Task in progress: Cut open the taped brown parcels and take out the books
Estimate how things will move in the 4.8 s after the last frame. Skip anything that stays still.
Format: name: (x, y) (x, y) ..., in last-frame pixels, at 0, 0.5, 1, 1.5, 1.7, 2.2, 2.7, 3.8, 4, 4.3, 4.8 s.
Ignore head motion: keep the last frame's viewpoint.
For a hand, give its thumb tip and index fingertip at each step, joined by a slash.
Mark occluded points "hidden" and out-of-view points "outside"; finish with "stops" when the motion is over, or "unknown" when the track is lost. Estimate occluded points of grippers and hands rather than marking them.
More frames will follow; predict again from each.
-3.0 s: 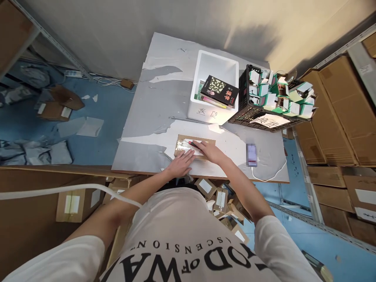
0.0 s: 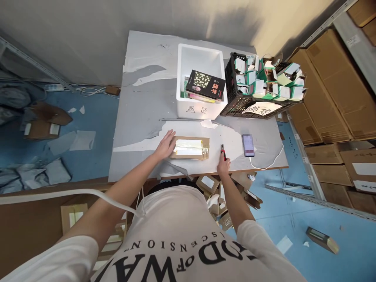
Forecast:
red and black utility knife: (223, 154) (220, 152) (209, 136) (203, 131) (210, 150) (215, 160) (210, 136) (216, 156) (209, 179) (224, 157) (215, 151)
left hand: (176, 142)/(175, 133) (174, 140)/(174, 136) (177, 155)/(174, 154) (182, 162)/(180, 160) (181, 145)/(177, 138) (183, 131)/(182, 131) (171, 151)/(168, 151) (189, 157)/(187, 135) (190, 153)/(187, 132) (187, 156)/(189, 137) (185, 152)/(185, 150)
right hand: (222, 164)/(223, 153) (216, 159)/(221, 152) (211, 139)/(212, 137) (208, 138)/(209, 134) (212, 156)/(211, 153) (214, 163)/(213, 160) (211, 136)/(211, 137) (216, 169)/(212, 160) (216, 185)/(213, 175) (225, 164)/(227, 156) (216, 162)/(218, 152)

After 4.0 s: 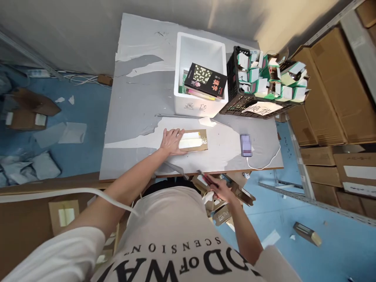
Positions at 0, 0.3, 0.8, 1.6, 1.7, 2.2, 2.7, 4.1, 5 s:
brown cardboard parcel: (190, 141) (190, 143) (186, 142) (186, 141) (185, 142) (189, 143) (187, 145) (187, 145) (172, 134)
red and black utility knife: (208, 182) (223, 158) (215, 150) (217, 161) stops
white foam sleeve: hidden hidden hidden (185, 142) (185, 142) (185, 142) (179, 142) (177, 139) (142, 155)
left hand: (188, 152)/(185, 130) (185, 154)/(187, 135) (183, 151)/(183, 149) (183, 163)/(185, 154) (184, 157)/(185, 153) (176, 150)/(177, 140) (178, 156)/(169, 131) (178, 152)/(167, 129) (137, 158)/(145, 141)
right hand: (215, 184)/(211, 174) (223, 163)/(226, 154) (214, 160)/(217, 150) (201, 124)/(201, 120) (197, 134)/(194, 132) (202, 151)/(202, 153) (187, 149)/(188, 139) (191, 149)/(194, 143) (181, 165)/(182, 149)

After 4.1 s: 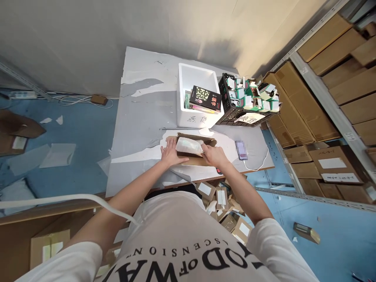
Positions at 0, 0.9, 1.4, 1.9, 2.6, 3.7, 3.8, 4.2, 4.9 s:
brown cardboard parcel: (194, 153) (180, 144) stops
white foam sleeve: (190, 146) (174, 155) (153, 149) (139, 158) stops
green checkered book: hidden (184, 154) (189, 161) (203, 160) (201, 158) (212, 153) (216, 152) (216, 153) (216, 157)
left hand: (188, 159)/(176, 139) (173, 157)/(171, 146) (151, 145)/(152, 142) (135, 166)/(120, 170) (189, 176)/(189, 168) (210, 172)/(211, 168) (211, 174)/(209, 168) (206, 168)/(204, 164) (197, 165)/(195, 161)
right hand: (202, 154)/(203, 149) (207, 161)/(206, 149) (204, 164)/(202, 156) (216, 165)/(214, 159) (219, 150)/(216, 144) (230, 133)/(225, 136) (227, 130)/(226, 135) (220, 130)/(223, 137) (230, 135)/(220, 122)

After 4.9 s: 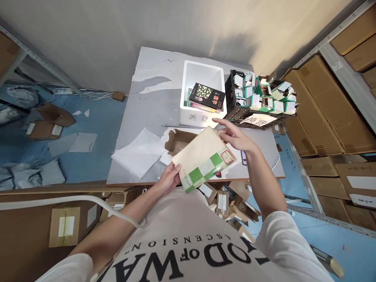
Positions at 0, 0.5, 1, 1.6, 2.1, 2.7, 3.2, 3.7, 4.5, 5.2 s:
brown cardboard parcel: (179, 142) (179, 142) (179, 142) (179, 142) (179, 142) (190, 144) (189, 151) (188, 150) (189, 151) (187, 154)
red and black utility knife: (219, 174) (219, 174) (219, 174) (219, 174) (219, 174) (219, 174) (219, 174) (219, 174) (216, 164) (215, 156)
green checkered book: (203, 159) (193, 152) (195, 151) (202, 103) (207, 85) hidden hidden hidden hidden hidden
left hand: (183, 165)/(184, 160) (188, 171)/(194, 170) (177, 167)/(181, 166) (169, 149)/(179, 148) (159, 156)/(158, 156) (173, 157)/(173, 154) (171, 156)/(172, 157) unknown
right hand: (218, 136)/(210, 121) (209, 132)/(206, 130) (209, 131)/(209, 134) (223, 98)/(219, 102) (225, 87)/(224, 89) (203, 161)/(204, 158) (205, 157)/(205, 161) (202, 171)/(203, 166) (207, 152)/(209, 158) (211, 159)/(213, 159)

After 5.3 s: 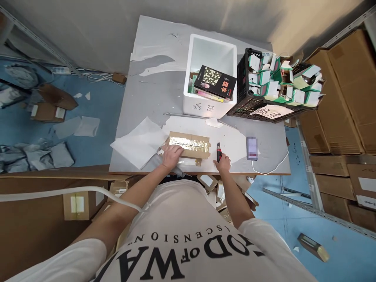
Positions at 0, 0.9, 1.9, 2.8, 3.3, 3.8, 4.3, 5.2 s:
red and black utility knife: (219, 153) (185, 144) (234, 150) (226, 157) stops
white foam sleeve: (137, 143) (137, 143) (137, 143) (137, 143) (138, 142) (144, 139) hidden hidden
left hand: (180, 151)/(183, 149) (181, 158)/(185, 151) (181, 157)/(186, 150) (175, 160)/(182, 151) (160, 156)/(146, 142) (157, 146)/(158, 146) (175, 143)/(172, 141) (176, 142)/(171, 142)
right hand: (215, 159)/(220, 155) (193, 149)/(180, 144) (236, 159)/(238, 148) (209, 160)/(215, 149) (202, 159)/(205, 148) (202, 160)/(204, 151) (250, 158)/(258, 155) (244, 152)/(252, 148)

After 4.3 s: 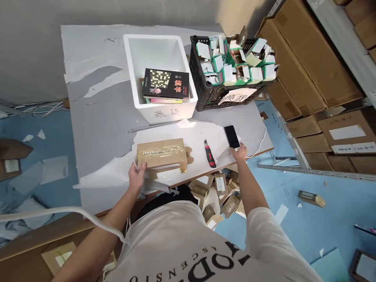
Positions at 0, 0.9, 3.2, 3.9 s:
brown cardboard parcel: (162, 155) (161, 156) (236, 209) hidden
left hand: (145, 164)/(143, 161) (145, 162)/(143, 162) (235, 203)/(231, 190) (124, 206)/(120, 204)
right hand: (232, 147)/(238, 142) (224, 144)/(230, 138) unknown

